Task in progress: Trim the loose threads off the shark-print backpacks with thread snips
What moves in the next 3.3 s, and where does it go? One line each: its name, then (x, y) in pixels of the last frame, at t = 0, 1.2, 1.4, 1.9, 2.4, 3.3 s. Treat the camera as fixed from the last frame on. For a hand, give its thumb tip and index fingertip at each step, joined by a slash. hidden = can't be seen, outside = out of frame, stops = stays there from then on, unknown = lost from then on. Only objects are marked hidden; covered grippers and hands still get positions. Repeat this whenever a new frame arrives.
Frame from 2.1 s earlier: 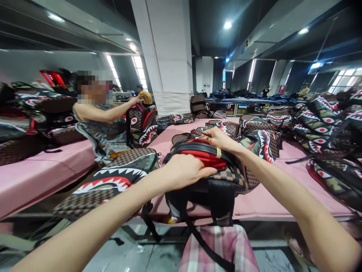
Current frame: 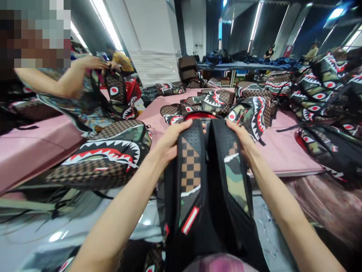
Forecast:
checkered camo shark-print backpack: (206, 193) (201, 182) (200, 179) (197, 186) (199, 188) (201, 164)
left hand: (193, 128)/(203, 131) (189, 164)/(200, 167) (188, 164)/(199, 168) (185, 172)/(195, 175) (184, 140)/(186, 139) (218, 130)/(215, 133)
right hand: (228, 123)/(223, 129) (215, 164)/(215, 168) (214, 164)/(215, 168) (213, 170)/(213, 174) (223, 136)/(221, 142) (231, 143)/(221, 150)

